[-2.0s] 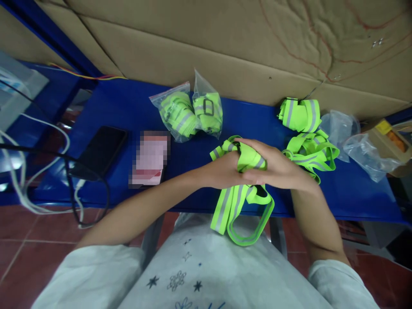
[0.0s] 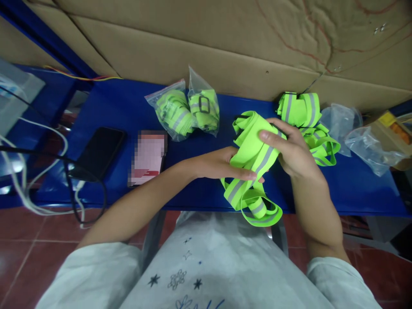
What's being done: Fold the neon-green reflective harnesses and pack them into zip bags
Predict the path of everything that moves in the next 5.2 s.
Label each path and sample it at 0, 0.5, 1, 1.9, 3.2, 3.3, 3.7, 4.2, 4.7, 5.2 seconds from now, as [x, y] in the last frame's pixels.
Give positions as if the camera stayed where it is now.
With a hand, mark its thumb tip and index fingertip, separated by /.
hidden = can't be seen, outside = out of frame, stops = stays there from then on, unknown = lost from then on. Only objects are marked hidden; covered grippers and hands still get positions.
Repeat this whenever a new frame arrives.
neon-green reflective harness: [254, 159] [256, 156] [298, 134] [291, 129] [321, 122] [326, 120] [326, 124] [326, 124] [321, 129] [319, 126]
left hand: [262, 183]/[265, 178] [260, 176]/[260, 175] [256, 166]/[258, 161] [256, 146]/[252, 143] [236, 149]/[232, 135] [232, 139]/[228, 133] [237, 156]/[231, 148] [236, 155]/[239, 143] [235, 169]/[234, 157] [229, 164]/[227, 150]
right hand: [256, 135]/[256, 131] [262, 124]/[255, 127] [346, 87]/[318, 85] [322, 106]/[305, 100] [385, 105]/[374, 97] [392, 105]/[380, 97] [397, 107]/[394, 99] [396, 105]/[388, 98] [387, 105]/[371, 99] [390, 101]/[376, 92]

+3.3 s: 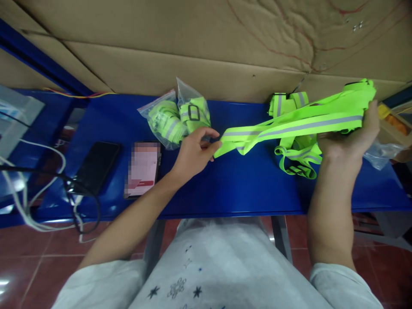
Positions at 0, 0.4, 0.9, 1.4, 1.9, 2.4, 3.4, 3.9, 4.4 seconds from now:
neon-green reflective harness: [312, 118] [312, 123] [312, 123] [307, 129] [303, 126] [304, 118] [310, 115] [247, 143] [236, 147]
left hand: [222, 144]/[218, 138] [228, 161]/[222, 153] [225, 161]/[228, 148] [225, 174]/[225, 162] [212, 171]/[214, 156] [200, 123]/[184, 119] [269, 189]/[244, 55] [254, 168]/[256, 153] [240, 158]/[236, 156]
right hand: [378, 99]/[365, 91] [383, 100]/[379, 92] [382, 98]/[372, 92] [372, 98]/[355, 94] [375, 95]/[359, 87] [380, 96]/[362, 86] [340, 114]/[368, 90] [250, 116]/[246, 88] [230, 109]/[230, 113]

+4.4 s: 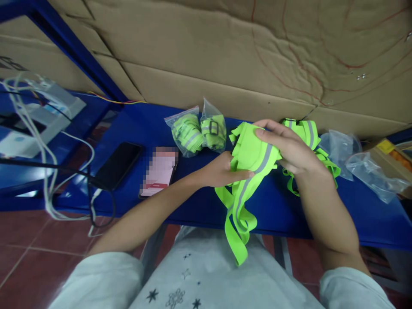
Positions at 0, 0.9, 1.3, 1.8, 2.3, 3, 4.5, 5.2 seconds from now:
neon-green reflective harness: [251, 163] [244, 170] [248, 166] [251, 158] [243, 154] [256, 134] [258, 142] [257, 149]
left hand: [253, 174]/[249, 170] [258, 173]/[254, 165] [260, 186]/[260, 168] [261, 184]/[257, 176] [258, 178]/[251, 171] [247, 160]/[237, 138] [239, 160]/[236, 160] [233, 161]/[234, 173]
right hand: [252, 131]/[250, 133] [238, 153]/[238, 132] [243, 148]/[243, 139] [249, 136]/[247, 141] [240, 163]/[235, 129] [249, 135]/[255, 117] [254, 135]/[261, 130] [252, 137]/[258, 133]

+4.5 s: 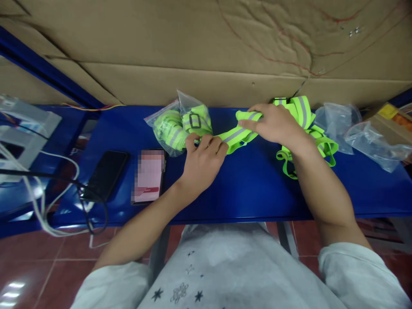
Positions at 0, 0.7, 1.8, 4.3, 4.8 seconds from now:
neon-green reflective harness: [245, 129] [242, 138] [232, 124] hidden [232, 148]
left hand: [226, 152]/[224, 152] [216, 155]/[218, 167] [228, 142]/[211, 132] unknown
right hand: [239, 122]/[248, 115] [236, 125]/[244, 120] [233, 105]/[223, 111] [158, 157]/[124, 153] [326, 116]/[330, 108]

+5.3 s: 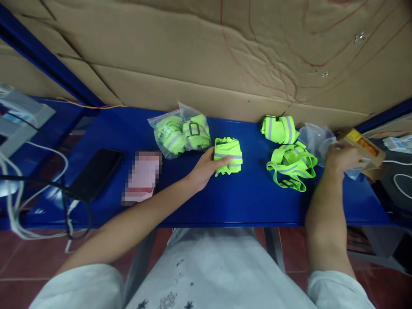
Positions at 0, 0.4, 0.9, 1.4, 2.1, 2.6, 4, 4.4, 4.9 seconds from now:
neon-green reflective harness: [228, 155] [244, 179] [242, 180] [230, 159] [240, 161] [243, 157] [238, 148] [235, 169] [229, 176]
clear zip bag: [355, 167] [246, 117] [235, 139] [230, 132] [234, 148] [237, 156] [230, 150] [226, 163] [229, 160]
left hand: [234, 158]/[229, 149] [244, 193]/[238, 148] [243, 193]/[244, 160] [236, 167]/[229, 150] [240, 176]/[235, 155] [236, 167]/[235, 148] [247, 173]/[223, 140] [231, 155]/[236, 151] [231, 152]/[231, 146]
right hand: [337, 136]/[335, 145] [258, 150]/[254, 146] [253, 164]/[243, 160] [241, 173]/[226, 166] [239, 175]/[237, 153] [241, 170]/[242, 148] [250, 150]/[257, 150] [269, 153]/[251, 138] [247, 156]/[247, 144]

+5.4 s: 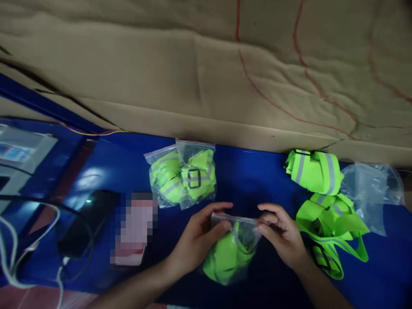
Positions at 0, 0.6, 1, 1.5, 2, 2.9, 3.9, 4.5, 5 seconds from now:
neon-green reflective harness: [229, 253] [229, 252] [222, 249] [223, 252] [228, 254] [228, 265] [229, 269] [229, 276] [222, 255]
clear zip bag: [232, 247] [231, 246] [225, 243] [227, 243] [232, 244] [233, 254] [230, 262] [233, 271] [228, 249]
left hand: [234, 222]/[232, 207] [231, 217]/[231, 206] [225, 210]/[226, 202] [232, 222]/[228, 196] [236, 231]/[235, 207] [243, 242]/[244, 216] [235, 228]/[240, 235] [240, 244]/[246, 245] [218, 225]/[229, 228]
right hand: [256, 225]/[257, 208] [258, 219]/[258, 221] [261, 226]/[258, 222] [260, 222]/[264, 226] [259, 232]/[260, 233] [253, 236]/[256, 237] [248, 237]/[248, 238] [247, 245]/[248, 247] [257, 238]/[257, 239]

